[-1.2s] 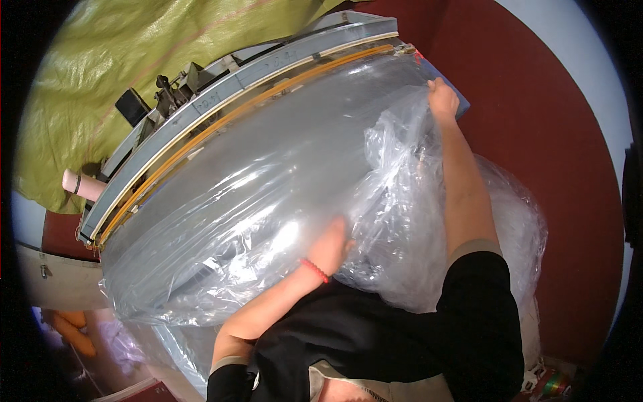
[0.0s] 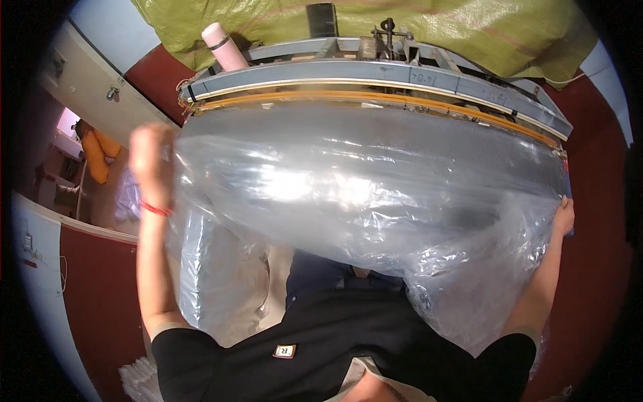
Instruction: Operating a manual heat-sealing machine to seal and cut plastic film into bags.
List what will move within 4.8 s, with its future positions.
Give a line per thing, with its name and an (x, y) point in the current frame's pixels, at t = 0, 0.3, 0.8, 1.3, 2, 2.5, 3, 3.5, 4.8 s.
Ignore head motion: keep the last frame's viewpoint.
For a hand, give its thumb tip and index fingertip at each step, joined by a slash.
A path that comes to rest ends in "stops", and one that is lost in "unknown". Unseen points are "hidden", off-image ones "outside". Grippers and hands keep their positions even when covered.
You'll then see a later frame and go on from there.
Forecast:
clear plastic film sheet: (367, 201) (364, 212) (359, 211) (369, 207) (394, 187) (389, 176) (378, 175) (348, 182) (362, 220)
left hand: (178, 147)/(176, 138) (267, 165)/(261, 136) (264, 159)/(261, 153) (279, 139)/(272, 138) (239, 109)/(242, 112) (237, 98)/(236, 105) (234, 102)/(234, 103) (204, 142)/(200, 141) (270, 238)/(269, 230)
right hand: (565, 196)/(566, 201) (567, 197)/(568, 202) (569, 198)/(570, 202) (574, 202)/(573, 203) (566, 164)/(567, 165) (542, 136)/(542, 141) (549, 131)/(551, 133) (419, 124)/(423, 127) (548, 186)/(550, 190)

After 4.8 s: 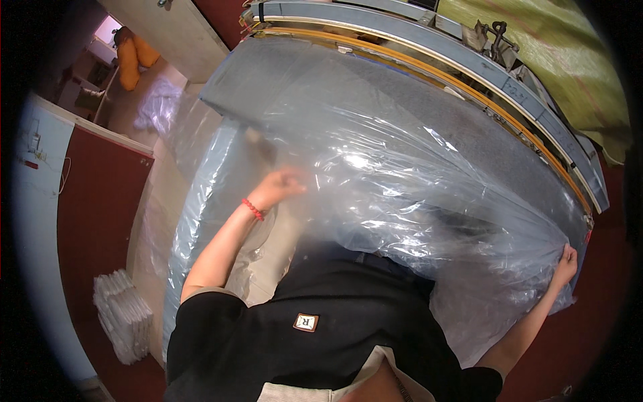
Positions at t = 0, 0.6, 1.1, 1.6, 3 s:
clear plastic film sheet: (402, 201) (405, 201) (412, 194) (417, 183) (439, 168)
left hand: (302, 187)/(303, 178) (310, 181)/(312, 180) (273, 110)/(279, 113) (311, 74)/(305, 58) (305, 31)/(302, 38)
right hand: (569, 244)/(568, 249) (568, 245)/(567, 249) (567, 245)/(567, 249) (567, 254)/(565, 259) (577, 189)/(575, 194)

